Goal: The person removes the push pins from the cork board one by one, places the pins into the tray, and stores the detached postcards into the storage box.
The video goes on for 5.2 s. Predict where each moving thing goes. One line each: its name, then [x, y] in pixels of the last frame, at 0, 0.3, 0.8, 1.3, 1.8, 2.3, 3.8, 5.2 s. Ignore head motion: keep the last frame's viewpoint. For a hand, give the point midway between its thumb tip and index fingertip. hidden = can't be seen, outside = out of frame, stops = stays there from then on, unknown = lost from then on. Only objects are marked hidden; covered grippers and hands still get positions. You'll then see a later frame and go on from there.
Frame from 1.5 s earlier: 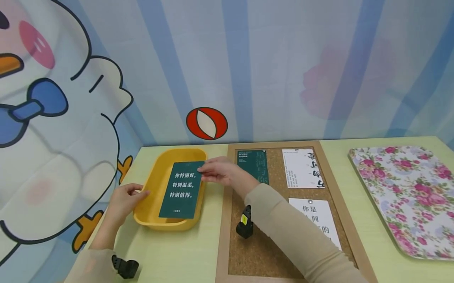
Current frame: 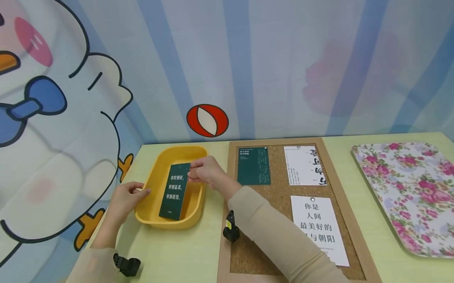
left hand: [154, 185] [154, 185] [154, 185] [155, 178] [161, 174] [181, 175] [255, 185] [256, 185]
right hand: [191, 167] [194, 166] [201, 161] [216, 150] [233, 148] [249, 145] [263, 144] [262, 149]

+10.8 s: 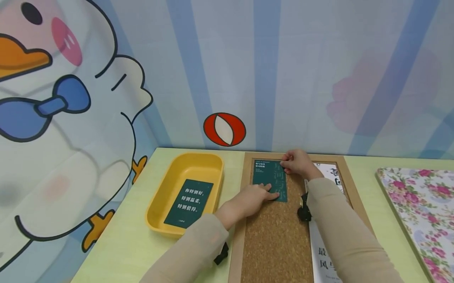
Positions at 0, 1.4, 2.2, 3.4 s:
small silver push pin: [282, 161] [281, 160] [278, 153] [301, 148]
right hand: [277, 161] [277, 159] [273, 153] [293, 149]

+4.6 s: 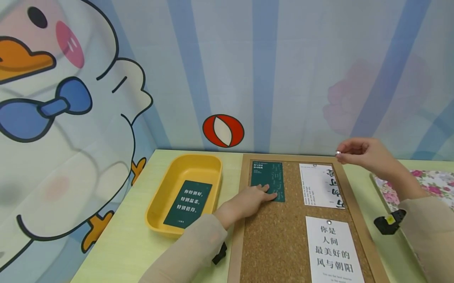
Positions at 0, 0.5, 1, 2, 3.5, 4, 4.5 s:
small silver push pin: [338, 153] [356, 155] [379, 160] [402, 178] [396, 192] hidden hidden
right hand: [328, 154] [346, 158] [365, 161] [385, 175] [378, 189] [378, 191] unknown

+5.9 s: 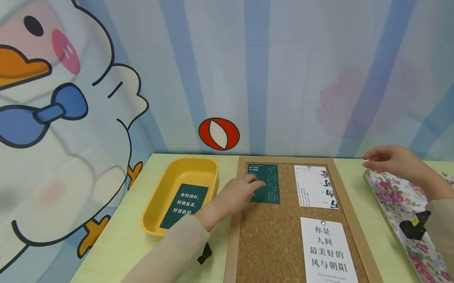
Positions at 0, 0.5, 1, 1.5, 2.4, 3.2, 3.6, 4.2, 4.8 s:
left hand: [257, 186] [238, 181] [214, 181] [193, 183] [170, 183] [166, 185] stops
right hand: [350, 160] [337, 158] [325, 160] [312, 160] [290, 165] [275, 171] [272, 173] [271, 176] [271, 171]

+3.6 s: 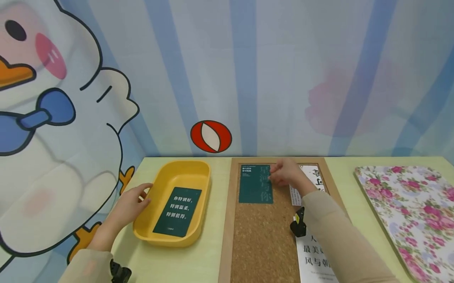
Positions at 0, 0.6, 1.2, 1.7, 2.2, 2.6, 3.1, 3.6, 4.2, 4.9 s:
green postcard with small white text and outlined characters: [256, 184] [256, 184] [256, 184] [255, 184] [255, 183] [256, 184] [256, 184] [256, 183] [254, 174] [247, 166]
right hand: [265, 174] [265, 176] [264, 171] [262, 175] [260, 176] [261, 177] [265, 177] [265, 175] [264, 169] [258, 162]

